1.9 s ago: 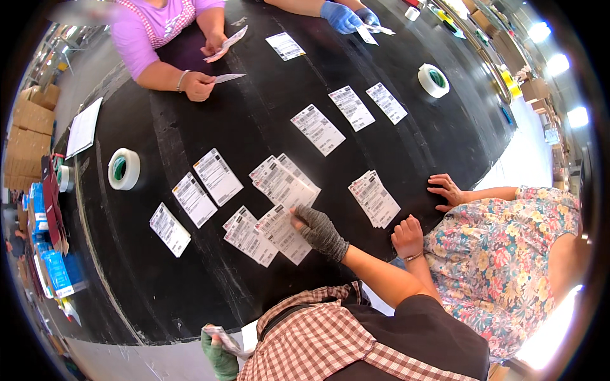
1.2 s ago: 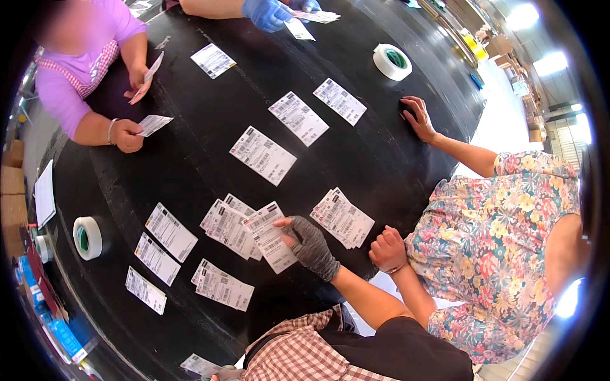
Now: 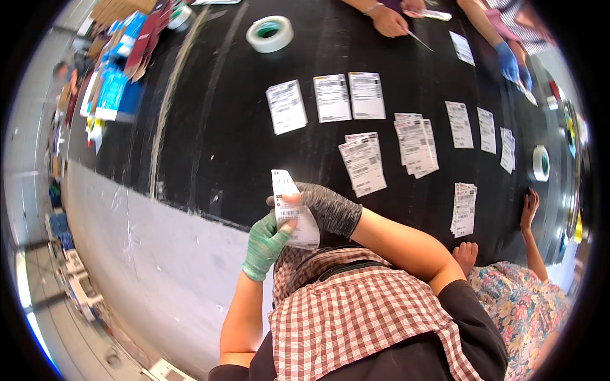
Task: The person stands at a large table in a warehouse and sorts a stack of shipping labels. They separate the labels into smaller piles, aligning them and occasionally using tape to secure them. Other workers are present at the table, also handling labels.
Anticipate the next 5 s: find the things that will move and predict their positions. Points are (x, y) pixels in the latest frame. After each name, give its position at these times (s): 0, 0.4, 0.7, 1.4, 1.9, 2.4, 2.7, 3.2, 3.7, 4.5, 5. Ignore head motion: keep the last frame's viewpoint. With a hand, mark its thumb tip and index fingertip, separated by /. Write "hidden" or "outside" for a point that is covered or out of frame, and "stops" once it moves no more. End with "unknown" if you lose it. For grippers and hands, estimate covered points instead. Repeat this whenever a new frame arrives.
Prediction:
stack of shipping labels: (294, 211) (277, 231) (292, 254) (278, 256) (264, 251) (262, 241) (264, 241) (275, 227) (290, 258) (266, 243) (265, 227)
white shipping label: hidden (273, 225) (287, 217) (349, 164) (322, 173) (316, 182) (309, 181) (306, 187) stops
white shipping label: hidden hidden hidden hidden hidden hidden hidden (273, 214) (291, 196) (325, 163) (307, 184)
left hand: (293, 220)/(294, 218) (276, 248)/(282, 240) (281, 251)/(288, 245) (254, 235)/(263, 242) (234, 230)/(246, 236) (233, 216)/(246, 222) (230, 217)/(243, 226) (262, 236)/(267, 216) (277, 237)/(284, 237) (237, 218)/(252, 222) (235, 201)/(254, 206)
right hand: (283, 195)/(277, 199) (269, 211)/(260, 215) (286, 195)/(264, 201) (349, 144)/(345, 149) (327, 170)/(327, 161) (324, 179)/(326, 144) (317, 186)/(309, 165) (272, 205)/(263, 207) (291, 182)/(278, 193) (322, 153)/(320, 148) (281, 198)/(279, 197)

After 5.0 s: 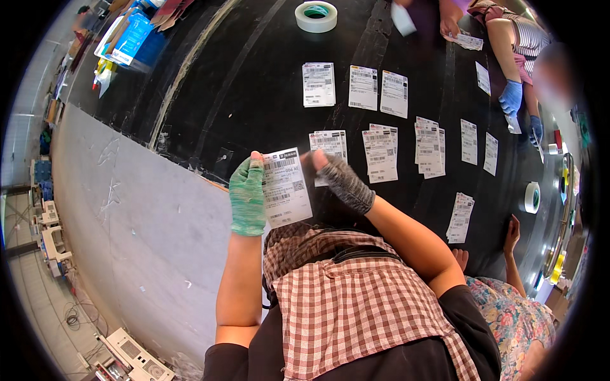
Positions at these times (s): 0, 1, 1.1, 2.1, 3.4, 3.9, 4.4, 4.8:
stack of shipping labels: (284, 188) (378, 126) (362, 153) (392, 202) (400, 192) (398, 189) (389, 186) (401, 195)
white shipping label: hidden (296, 213) (299, 207) (329, 158) (336, 137) (355, 151) (385, 154) (402, 164)
left hand: (259, 154)/(277, 164) (283, 173)/(300, 180) (283, 166)/(302, 173) (322, 154)/(309, 126) (322, 114)/(321, 118) (347, 123)/(344, 130) (326, 146)/(323, 121) (314, 161)/(320, 129)
right hand: (306, 162)/(299, 163) (391, 106)/(376, 100) (368, 135)/(358, 129) (399, 199)/(396, 188) (414, 183)/(407, 181) (414, 181)/(403, 173) (406, 184)/(395, 180) (419, 193)/(410, 187)

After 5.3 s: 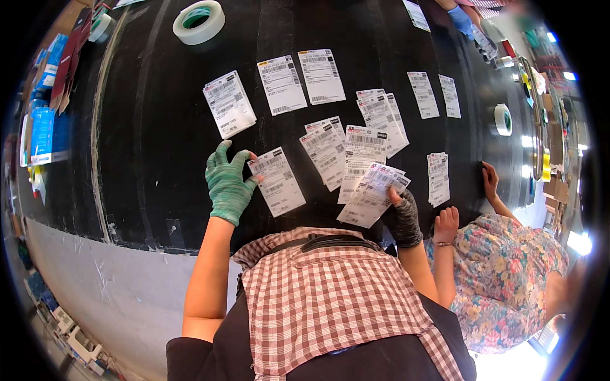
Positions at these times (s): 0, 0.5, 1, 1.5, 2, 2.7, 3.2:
stack of shipping labels: (373, 195) (381, 194) (404, 195) (407, 202) (373, 200) (357, 180) (368, 178)
white shipping label: (364, 159) (372, 157) (402, 161) (401, 173) (357, 171) (334, 152) (334, 152)
left hand: (256, 180)/(250, 160) (258, 177)/(252, 160) (259, 178)/(255, 159) (256, 177)/(254, 172) (256, 180)/(254, 174) (255, 180)/(250, 172) (255, 175)/(248, 167)
right hand: (392, 189)/(379, 180) (400, 188)/(388, 178) (423, 191)/(413, 184) (421, 200)/(414, 194) (386, 194)/(378, 192) (369, 174)/(357, 171) (380, 173)/(371, 165)

